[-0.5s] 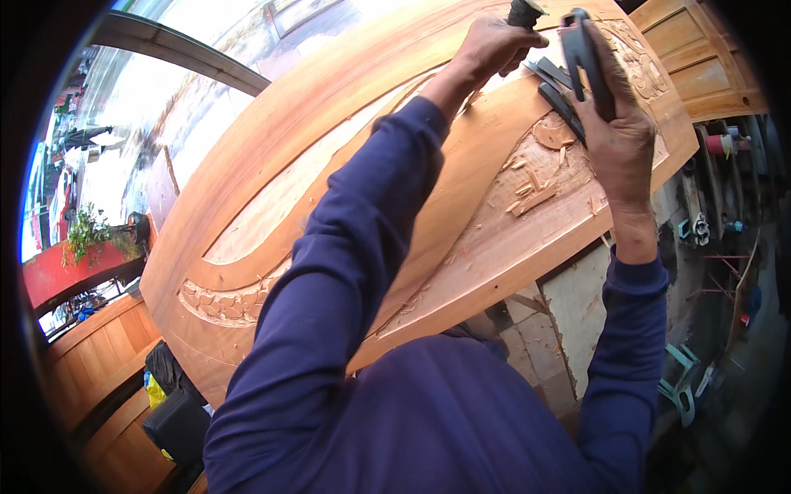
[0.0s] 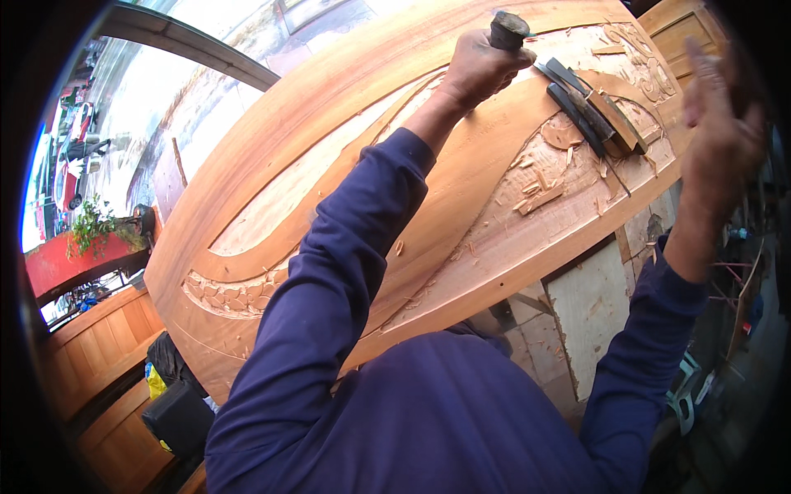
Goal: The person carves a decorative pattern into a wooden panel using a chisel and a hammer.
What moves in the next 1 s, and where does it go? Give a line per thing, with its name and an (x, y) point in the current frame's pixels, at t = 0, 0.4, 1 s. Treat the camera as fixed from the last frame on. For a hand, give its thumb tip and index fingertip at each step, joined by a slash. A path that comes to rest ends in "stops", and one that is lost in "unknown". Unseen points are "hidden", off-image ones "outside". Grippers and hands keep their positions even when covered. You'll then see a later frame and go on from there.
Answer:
dark-handled wood chisel: (506, 36) (510, 51) (502, 42)
black hammer: (732, 84) (555, 53) (666, 57)
right hand: (697, 59)/(694, 37) (562, 78)/(545, 18) (642, 73)/(660, 32)

